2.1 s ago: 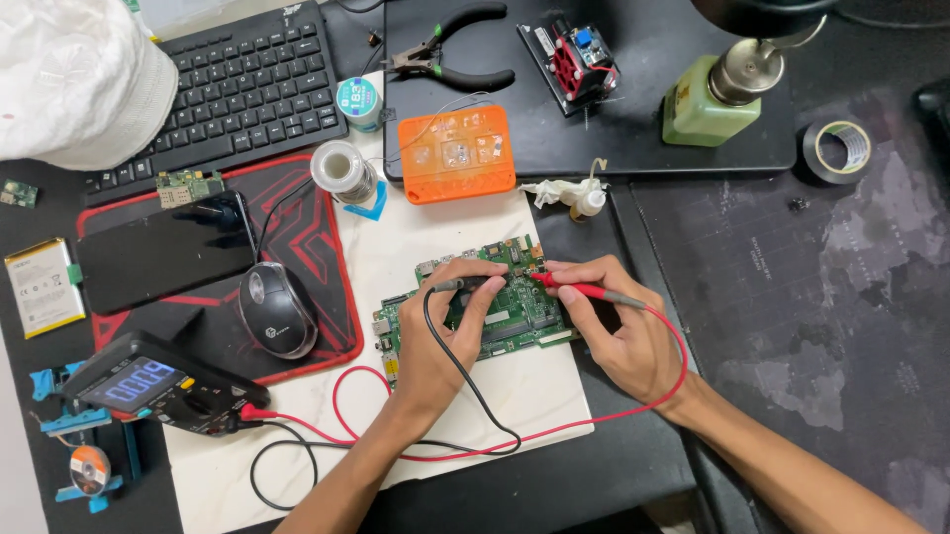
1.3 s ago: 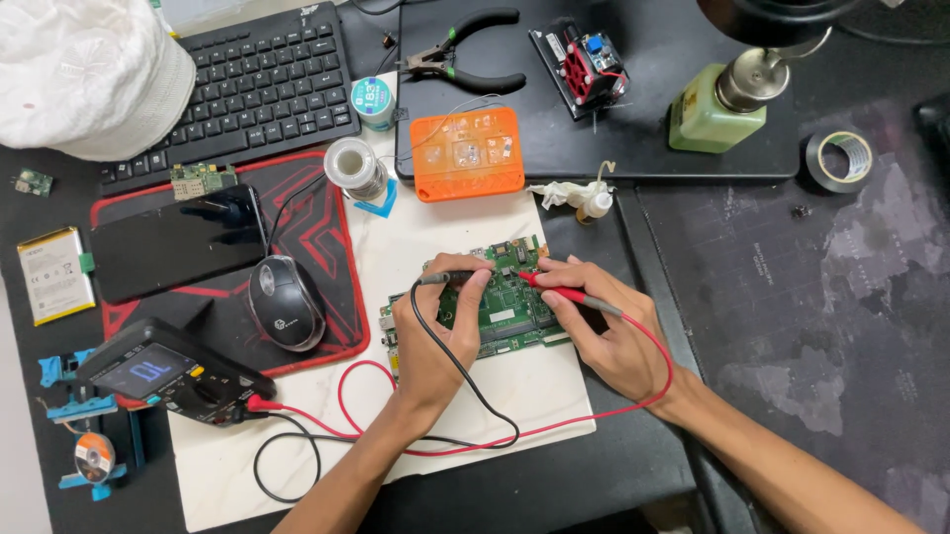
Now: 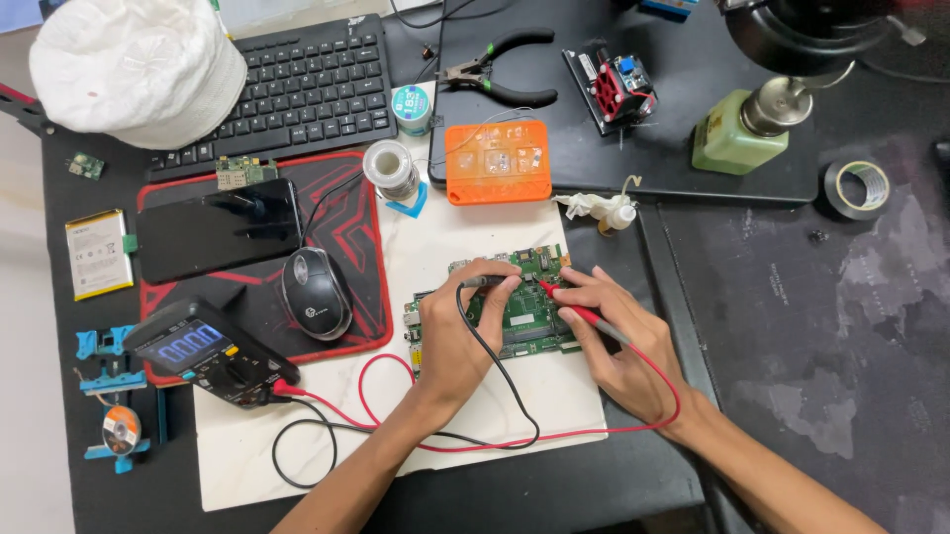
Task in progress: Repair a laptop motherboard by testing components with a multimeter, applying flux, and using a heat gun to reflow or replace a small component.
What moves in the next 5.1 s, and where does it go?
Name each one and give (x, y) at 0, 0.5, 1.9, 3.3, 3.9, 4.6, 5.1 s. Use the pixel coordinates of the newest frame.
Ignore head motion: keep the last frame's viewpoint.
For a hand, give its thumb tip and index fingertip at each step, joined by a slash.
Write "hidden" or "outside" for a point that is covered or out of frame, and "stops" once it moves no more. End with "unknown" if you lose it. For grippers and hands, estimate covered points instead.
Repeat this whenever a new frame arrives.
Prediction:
red multimeter probe: (583, 313) (617, 344) (359, 406) (360, 389) stops
black multimeter probe: (487, 280) (499, 286) (337, 400) stops
small flux bottle with white needle cap: (616, 217) (616, 217) (616, 217) (640, 246) (630, 278) stops
left hand: (511, 278)/(512, 270) (512, 299)/(514, 288) (109, 330)/(110, 323) (546, 360)/(510, 245) (545, 355)/(512, 250) stops
right hand: (567, 315)/(563, 295) (591, 335)/(586, 333) (307, 469)/(296, 358) (632, 259)/(634, 228) (626, 280)/(624, 262) stops

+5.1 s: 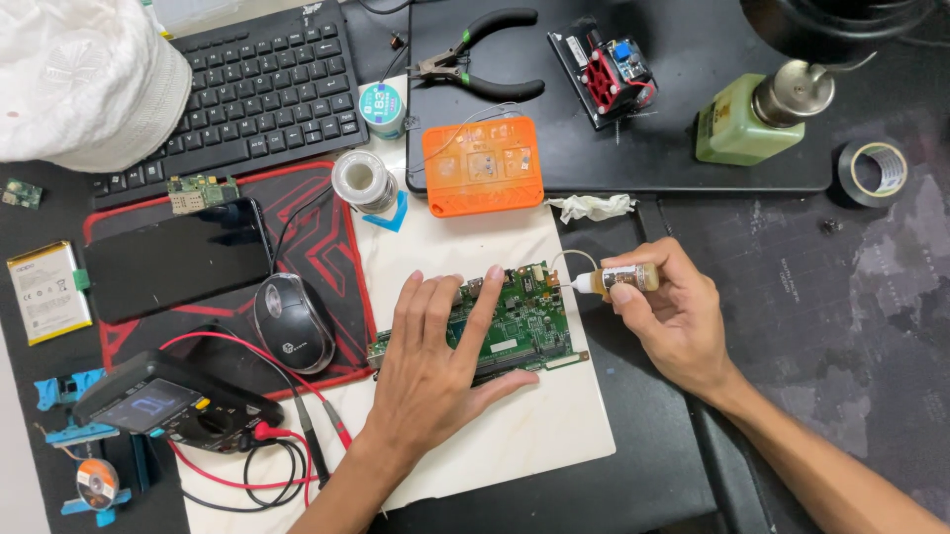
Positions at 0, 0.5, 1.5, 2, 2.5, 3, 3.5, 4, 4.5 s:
small flux bottle with white needle cap: (620, 279) (621, 288) (618, 290) (619, 291) (610, 298) (609, 301) (619, 301) (623, 268) (636, 294)
left hand: (538, 379)/(495, 274) (535, 380)/(492, 272) (537, 383)/(494, 272) (538, 381)/(493, 271) (537, 380)/(493, 270) (537, 381)/(494, 270) (539, 382)/(493, 269) (535, 391)/(493, 280) (551, 400)/(544, 306)
right hand: (617, 289)/(615, 270) (615, 296)/(614, 275) (610, 301)/(608, 277) (609, 301)/(607, 280) (603, 309)/(602, 283) (602, 310)/(602, 284) (608, 311)/(610, 282) (608, 279)/(623, 245) (619, 323)/(671, 248)

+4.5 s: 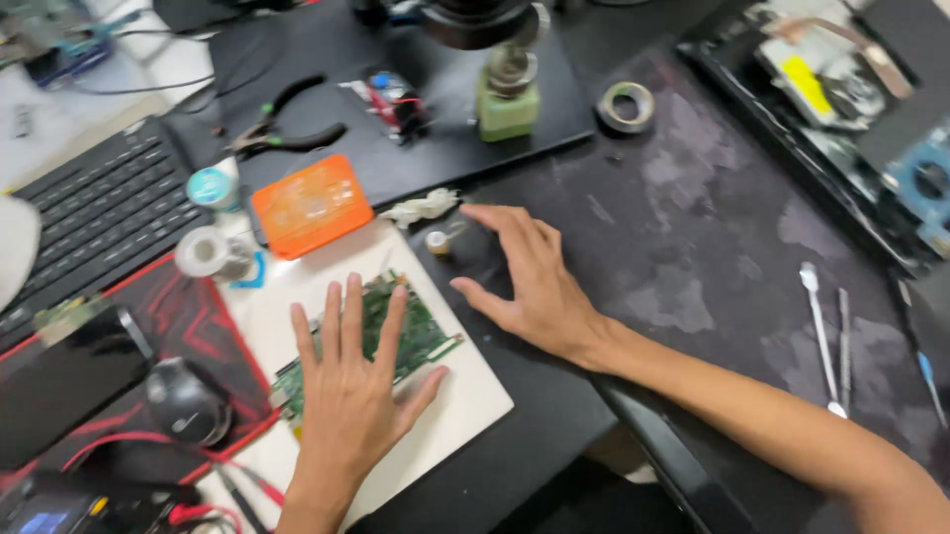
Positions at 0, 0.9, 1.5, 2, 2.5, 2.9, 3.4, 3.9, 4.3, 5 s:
metal tweezers: (845, 349) (876, 353) (545, 344) (482, 334) (476, 335) (445, 312) (451, 307) (452, 305) (491, 313) (466, 276)
black and orange heat gun: hidden hidden hidden hidden outside outside outside outside outside (66, 340)
left hand: (443, 370)/(400, 291) (624, 444)/(649, 371) (447, 488)/(412, 501) (357, 307)/(342, 296) outside outside outside outside outside (188, 305)/(120, 286)
right hand: (465, 284)/(471, 210) (851, 377)/(881, 340) (512, 320)/(531, 300) (460, 322)/(456, 306) (469, 353)/(464, 342) (466, 351)/(468, 335) (467, 343)/(471, 329) (467, 340)/(469, 326) (473, 322)/(470, 310) (470, 268)/(461, 246)

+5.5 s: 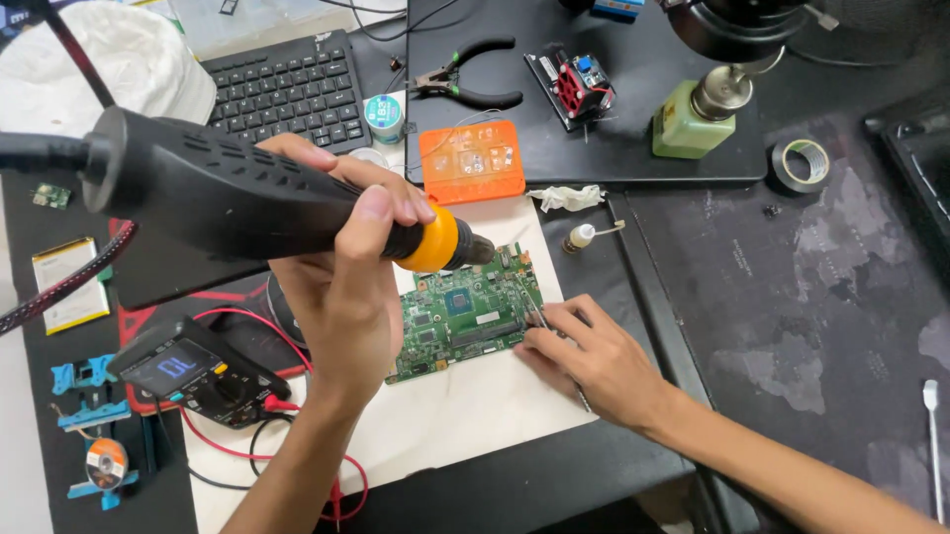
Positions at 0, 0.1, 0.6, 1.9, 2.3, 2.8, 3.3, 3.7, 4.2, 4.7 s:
small flux bottle with white needle cap: (579, 237) (579, 237) (579, 237) (579, 237) (579, 237) (579, 237) (683, 193) (695, 195) stops
metal tweezers: (555, 344) (555, 355) (865, 123) (867, 69) (923, 125) (660, 244) (725, 199) (810, 220) (631, 212) (622, 220)
black and orange heat gun: (289, 200) (306, 209) (391, 286) (405, 282) (369, 247) (407, 210) (410, 214) (400, 202) (414, 195) (410, 198)
copper heat pipe: hidden hidden hidden (842, 41) (819, 53) stops
left hand: (384, 199)/(331, 167) (391, 208)/(340, 175) (450, 299)/(409, 255) (480, 294)/(429, 240) (458, 241)/(409, 211) (467, 212)/(424, 161) (473, 218)/(429, 167) (467, 208)/(431, 163) (475, 207)/(447, 163) (472, 214)/(448, 169)
right hand: (526, 360)/(533, 342) (528, 359)/(538, 344) (886, 62)/(835, 65) (834, 74)/(876, 62) (892, 161)/(915, 153) (623, 273)/(645, 213) (673, 214)/(694, 185) (743, 220)/(797, 182) (620, 241)/(612, 209) (605, 229)/(612, 215)

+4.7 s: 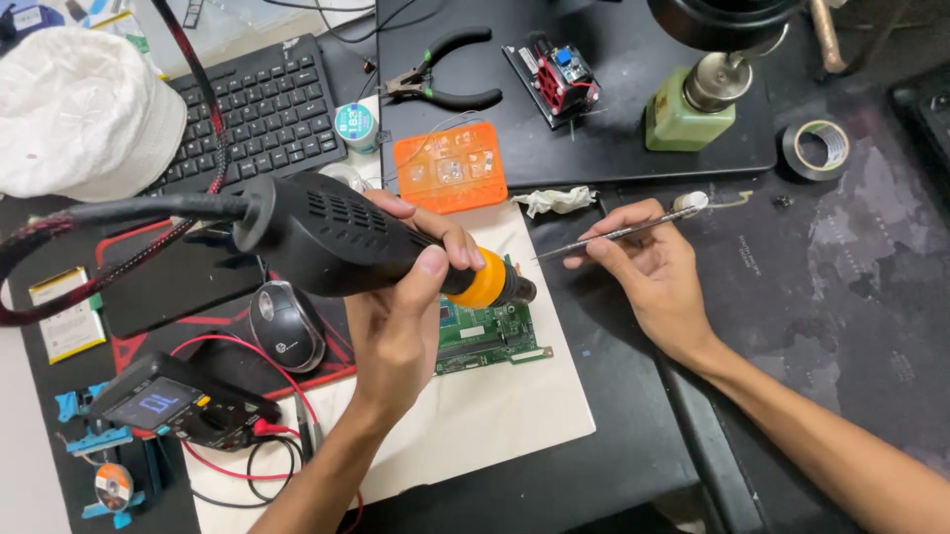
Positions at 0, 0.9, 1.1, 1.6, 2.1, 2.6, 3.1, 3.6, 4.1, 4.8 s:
black and orange heat gun: (371, 242) (370, 244) (371, 245) (377, 247) (378, 245) (380, 249) (386, 252) (392, 253) (381, 248) (374, 246)
left hand: (439, 254)/(412, 207) (440, 257)/(408, 214) (443, 256)/(411, 210) (452, 257)/(416, 208) (452, 256)/(419, 209) (457, 261)/(424, 212) (457, 264)/(424, 217) (461, 268)/(429, 220) (457, 263)/(426, 218) (454, 260)/(422, 220)
right hand: (599, 244)/(606, 228) (613, 247)/(604, 222) (612, 245)/(616, 216) (617, 242)/(623, 212) stops

